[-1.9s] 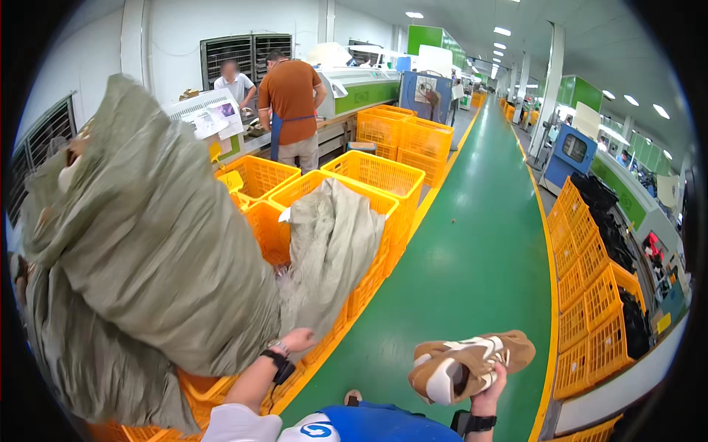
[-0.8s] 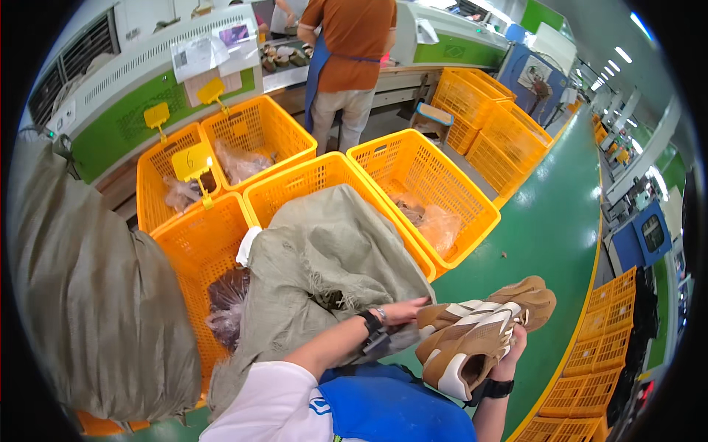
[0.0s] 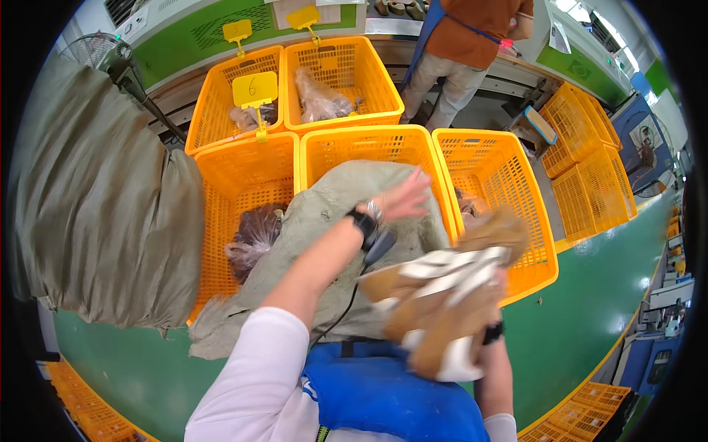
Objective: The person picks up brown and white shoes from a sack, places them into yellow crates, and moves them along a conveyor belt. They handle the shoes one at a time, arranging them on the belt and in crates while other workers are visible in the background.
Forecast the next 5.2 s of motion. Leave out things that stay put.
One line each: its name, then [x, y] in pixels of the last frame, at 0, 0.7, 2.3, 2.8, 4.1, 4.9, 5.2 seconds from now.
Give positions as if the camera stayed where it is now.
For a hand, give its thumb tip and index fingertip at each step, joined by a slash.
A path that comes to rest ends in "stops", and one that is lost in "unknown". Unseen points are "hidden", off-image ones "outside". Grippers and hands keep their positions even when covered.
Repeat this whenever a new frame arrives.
grey-green woven sack: [343, 238] [352, 240] [326, 256] [347, 255] stops
bunch of brown and white shoes: [448, 296] [481, 254] [406, 214] [466, 222] [362, 250] [252, 398] hidden
brown and white shoe: hidden hidden [345, 235] [373, 241] [286, 290] [155, 420] [148, 437]
left hand: [427, 174]/[423, 176] [358, 188]/[353, 158] [432, 324]/[437, 316] [356, 245]/[351, 222] [280, 343]/[251, 337] [205, 440]/[187, 429] [177, 437]/[161, 439]
right hand: [493, 270]/[475, 267] [494, 253]/[491, 238] [438, 195]/[434, 185] [493, 213]/[496, 200] [368, 221]/[364, 232] [173, 408]/[164, 389] [165, 427]/[154, 411]

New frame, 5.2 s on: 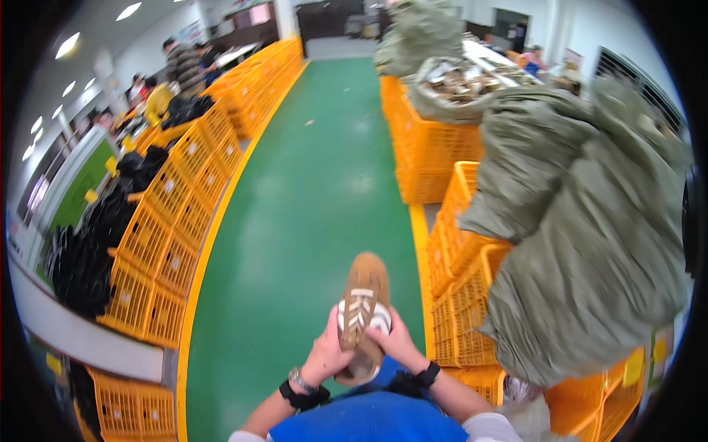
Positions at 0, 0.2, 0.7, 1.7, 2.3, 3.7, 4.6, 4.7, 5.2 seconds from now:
brown and white shoe: [363, 315] [340, 215] [337, 115] [377, 78] [339, 58] [345, 41] [367, 25] [371, 26] [394, 23]
left hand: [352, 347]/[335, 306] [330, 256]/[312, 223] [332, 151]/[324, 140] [366, 100]/[372, 98] [337, 84]/[336, 83] [335, 57]/[336, 57] [344, 51]/[344, 52] [358, 49]/[358, 49] [362, 57]/[361, 58]
right hand: [365, 329]/[380, 303] [366, 241]/[381, 208] [349, 153]/[343, 149] [377, 114]/[375, 111] [340, 83]/[339, 82] [352, 49]/[354, 51] [370, 37]/[371, 39] [373, 37]/[374, 40] [393, 36]/[396, 37]

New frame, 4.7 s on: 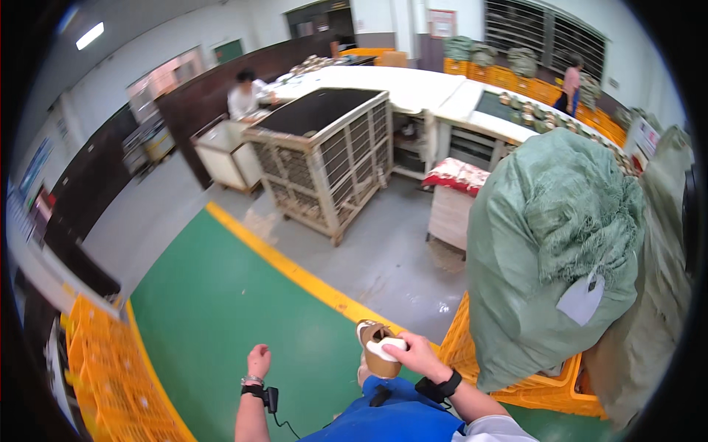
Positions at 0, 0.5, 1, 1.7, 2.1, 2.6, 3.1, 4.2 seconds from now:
brown and white shoe: [378, 347] [365, 141] [345, 97] [399, 66] [438, 52] [467, 55] [499, 73] [487, 71]
left hand: [268, 352]/[265, 347] [263, 319]/[262, 321] [343, 193]/[344, 195] [407, 138]/[409, 137] [431, 114]/[437, 115] [432, 106]/[437, 106] [438, 105]/[439, 105] [438, 105]/[447, 106]
right hand: [383, 347]/[389, 344] [376, 215]/[388, 212] [383, 179]/[395, 180] [417, 128]/[423, 125] [446, 111]/[453, 112] [476, 107]/[481, 106] [511, 116]/[512, 111] [406, 208]/[408, 214]

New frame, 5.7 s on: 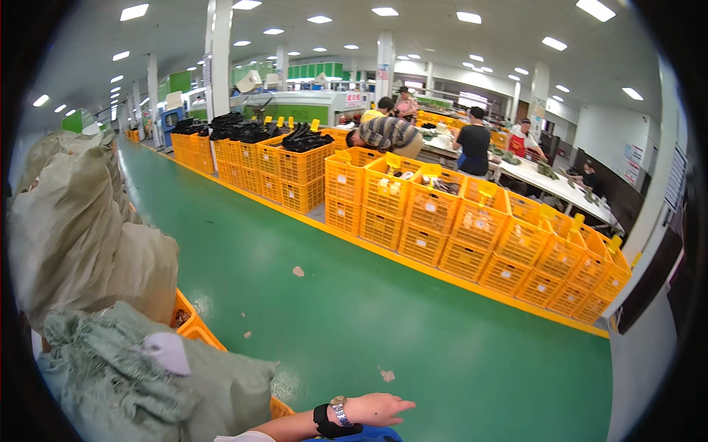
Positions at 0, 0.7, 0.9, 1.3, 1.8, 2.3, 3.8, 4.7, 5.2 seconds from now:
left hand: [397, 420]/[412, 406] [260, 294]/[252, 292] [251, 238]/[246, 231] [221, 222]/[217, 223] [187, 270]/[188, 277] [188, 185]/[188, 186] [144, 197]/[143, 199] [133, 181]/[132, 184] [123, 170]/[122, 172]
right hand: outside [343, 270]/[341, 271] [347, 270]/[345, 271] [317, 242]/[317, 244] [236, 206]/[235, 207] [233, 198]/[234, 200] [172, 166]/[172, 166] [160, 166]/[160, 167] [147, 168]/[147, 169]

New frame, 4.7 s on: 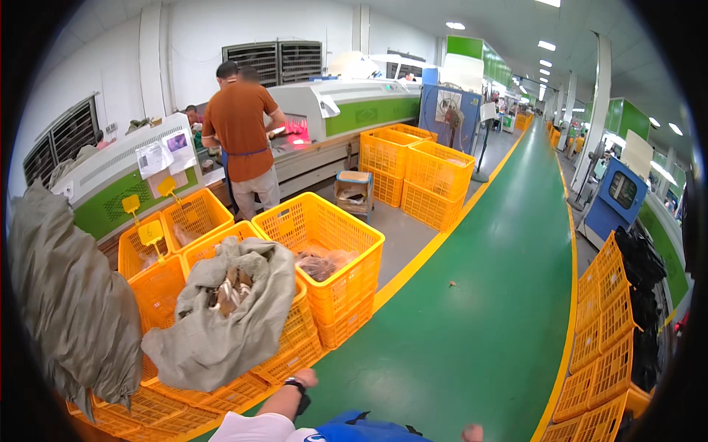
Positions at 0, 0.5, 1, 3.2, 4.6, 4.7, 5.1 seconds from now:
left hand: [315, 381]/[312, 378] [377, 279]/[374, 276] [406, 228]/[404, 225] [333, 209]/[334, 217] [219, 213]/[208, 219] [218, 215]/[208, 221] [211, 206]/[205, 210]
right hand: [463, 430]/[465, 426] [463, 350]/[462, 349] [478, 286]/[477, 288] [239, 227]/[239, 230] [155, 126]/[153, 115] [153, 125]/[152, 115] [154, 122]/[152, 121]

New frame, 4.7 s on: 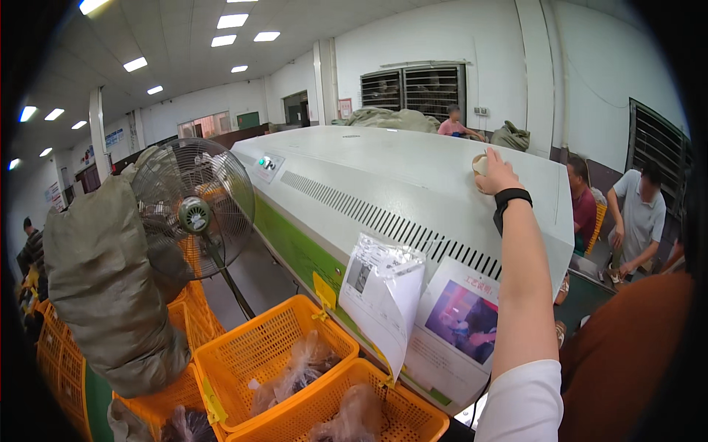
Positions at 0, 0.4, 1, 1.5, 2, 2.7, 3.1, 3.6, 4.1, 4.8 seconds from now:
brown and white shoe: [482, 167] [481, 181] outside hidden hidden hidden hidden hidden hidden hidden
right hand: [481, 179]/[490, 147] [477, 176]/[475, 168] outside unknown

